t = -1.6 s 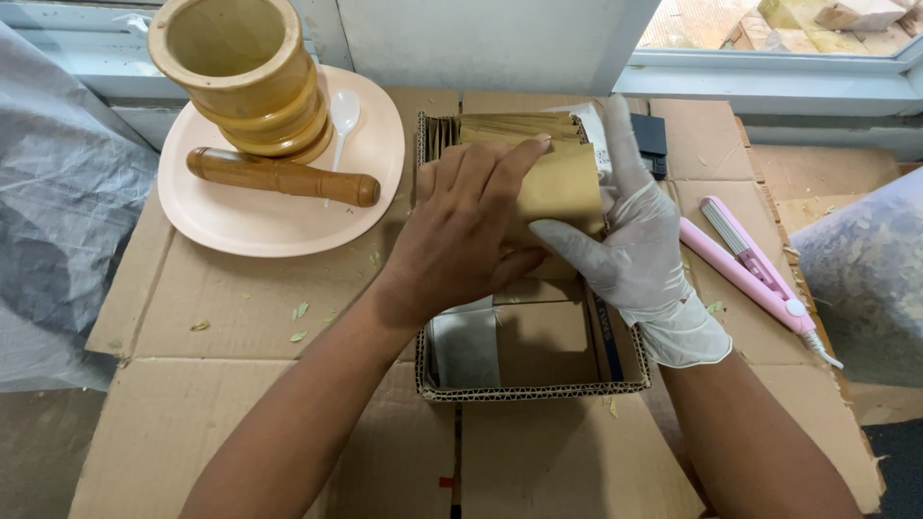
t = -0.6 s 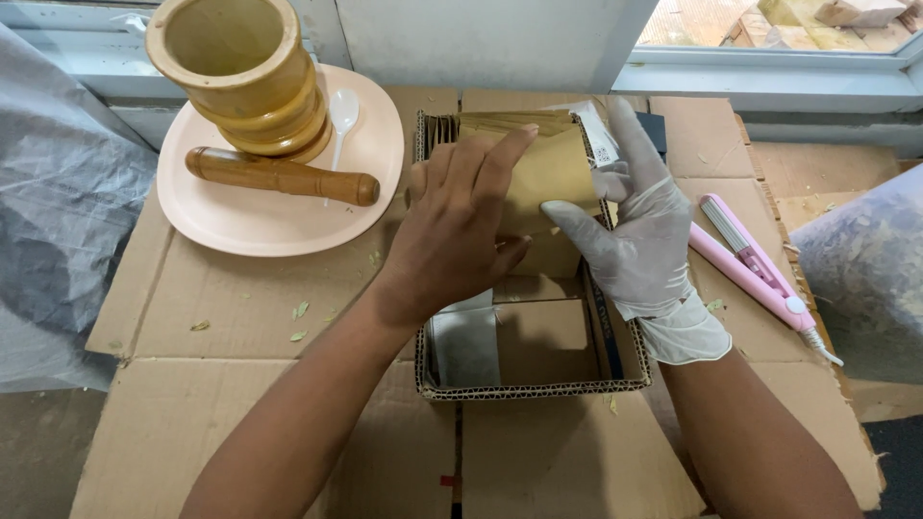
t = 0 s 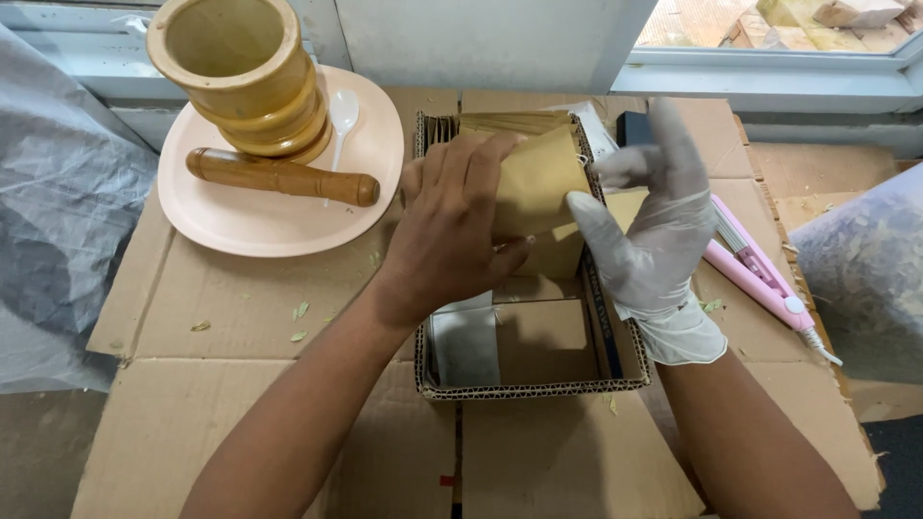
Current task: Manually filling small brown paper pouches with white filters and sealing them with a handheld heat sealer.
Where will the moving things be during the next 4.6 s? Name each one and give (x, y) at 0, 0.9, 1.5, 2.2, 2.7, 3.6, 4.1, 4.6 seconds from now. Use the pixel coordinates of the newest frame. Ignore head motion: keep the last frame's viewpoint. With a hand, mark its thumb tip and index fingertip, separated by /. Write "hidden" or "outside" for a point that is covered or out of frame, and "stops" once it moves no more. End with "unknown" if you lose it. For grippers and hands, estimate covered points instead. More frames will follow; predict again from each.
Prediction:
brown paper pouch: (539, 185) (535, 177) (532, 181) (553, 201) (532, 229) (529, 238) (534, 234) (535, 230)
left hand: (521, 248)/(512, 146) (521, 244)/(513, 140) (550, 249)/(499, 151) (530, 204)/(507, 155) (512, 222)/(512, 152) (519, 212)/(511, 166) (516, 210)/(511, 184) (508, 209)/(510, 194)
right hand: (578, 195)/(666, 106) (561, 200)/(621, 120) (580, 211)/(650, 141) (614, 169)/(616, 138) (563, 201)/(567, 187) (545, 232)/(549, 198) (543, 218)/(547, 169) (552, 221)/(553, 178)

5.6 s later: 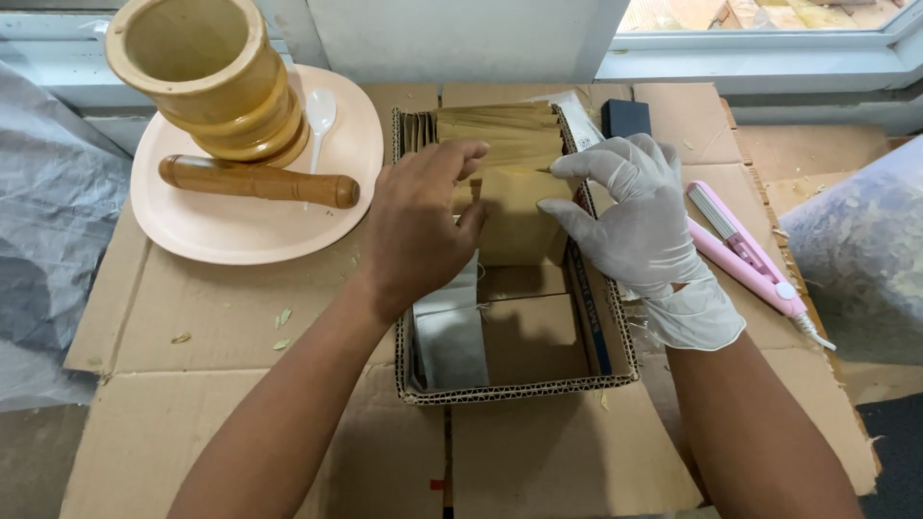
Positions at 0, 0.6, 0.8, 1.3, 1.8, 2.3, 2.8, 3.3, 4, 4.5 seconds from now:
pink handheld heat sealer: (736, 251) (736, 251) (736, 251) (736, 251) (736, 251) (736, 251) (736, 251) (725, 237) (727, 194) (592, 168)
left hand: (486, 204)/(489, 150) (492, 210)/(484, 153) (513, 204)/(491, 132) (547, 265)/(508, 138) (547, 264)/(508, 138) (621, 253)/(608, 146) (698, 262)/(700, 195) (705, 282)/(691, 219) (650, 245)/(676, 157) (490, 238)/(459, 194)
right hand: (540, 203)/(554, 167) (532, 212)/(540, 153) (520, 226)/(526, 158) (511, 243)/(514, 169) (514, 237)/(518, 172) (633, 218)/(641, 163) (755, 204)/(778, 166) (702, 262)/(728, 227) (659, 211)/(698, 151) (569, 190)/(569, 125)

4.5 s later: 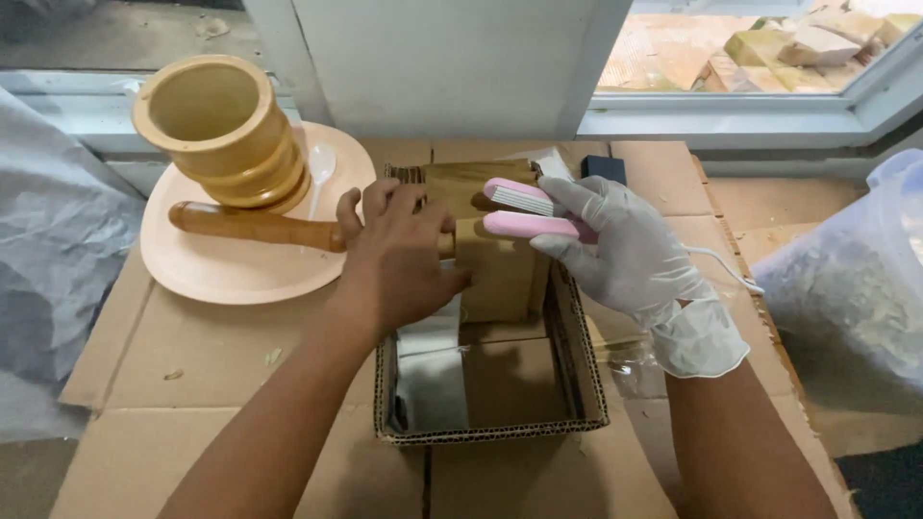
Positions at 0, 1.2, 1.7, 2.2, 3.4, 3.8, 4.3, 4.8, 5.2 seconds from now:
brown paper pouch: (496, 270) (491, 271) (495, 279) (494, 280) (498, 282) (497, 285) (498, 287) (503, 290) (507, 293)
pink handheld heat sealer: (560, 219) (517, 235) (521, 241) (524, 242) (526, 250) stops
left hand: (470, 279)/(443, 239) (465, 249)/(458, 241) (486, 262)/(464, 251) (483, 263)/(460, 256) (484, 268)/(465, 267) (484, 266)/(457, 271) (492, 267)/(473, 241) (497, 265)/(481, 232) (520, 264)/(500, 246)
right hand: (539, 238)/(541, 179) (510, 251)/(511, 213) (509, 247)/(519, 224) (516, 252)/(523, 211) (515, 255)/(527, 241) (519, 253)/(531, 243) (518, 253)/(528, 244) stops

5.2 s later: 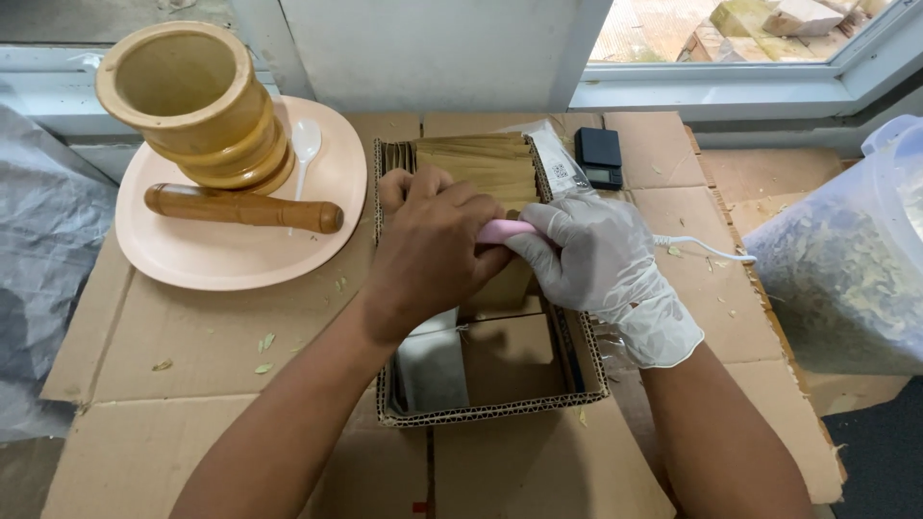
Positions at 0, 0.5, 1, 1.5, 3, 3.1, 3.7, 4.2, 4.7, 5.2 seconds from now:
left hand: (516, 244)/(496, 226) (474, 256)/(464, 229) (501, 259)/(491, 213) (500, 231)/(468, 247) (496, 229)/(473, 241) (498, 228)/(474, 241) (498, 258)/(472, 241) (499, 257)/(463, 248) (491, 235)/(461, 247) (491, 231)/(468, 249)

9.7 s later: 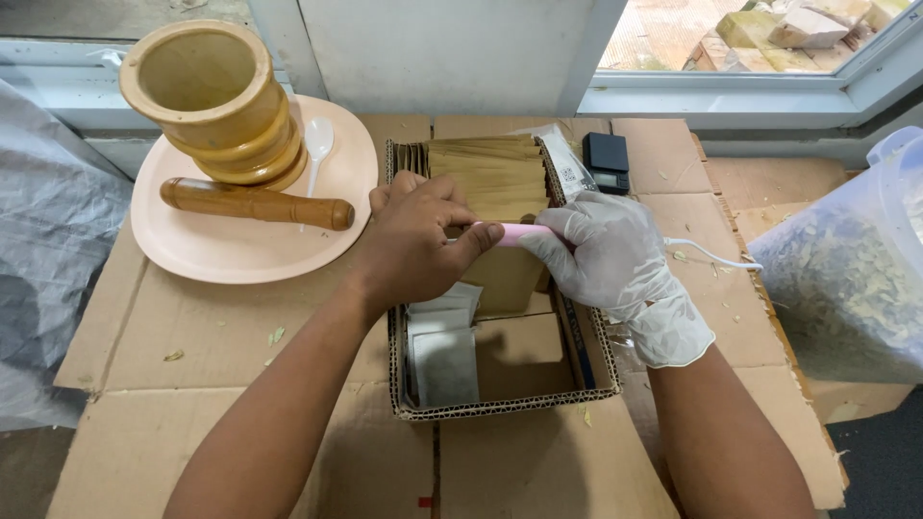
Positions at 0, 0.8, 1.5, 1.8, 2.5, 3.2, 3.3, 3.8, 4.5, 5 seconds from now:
pink handheld heat sealer: (532, 232) (533, 232) (547, 220) (544, 223) (539, 226) (539, 223) (541, 220) (564, 193) (604, 201) (694, 220)
left hand: (501, 226)/(481, 245) (500, 229)/(480, 248) (514, 246)/(488, 211) (503, 255)/(490, 195) (489, 247)/(486, 204) (485, 251)/(484, 206) (485, 251)/(482, 205) (482, 255)/(482, 184) (540, 249)/(526, 137) (628, 216)/(661, 169)
right hand: (525, 230)/(542, 237) (524, 229)/(543, 238) (535, 225)/(561, 227) (534, 225)/(561, 221) (531, 230)/(553, 220) (530, 232)/(547, 210) (532, 229)/(546, 207) (557, 213)/(570, 165) (581, 245)/(604, 160) (659, 241)/(697, 193)

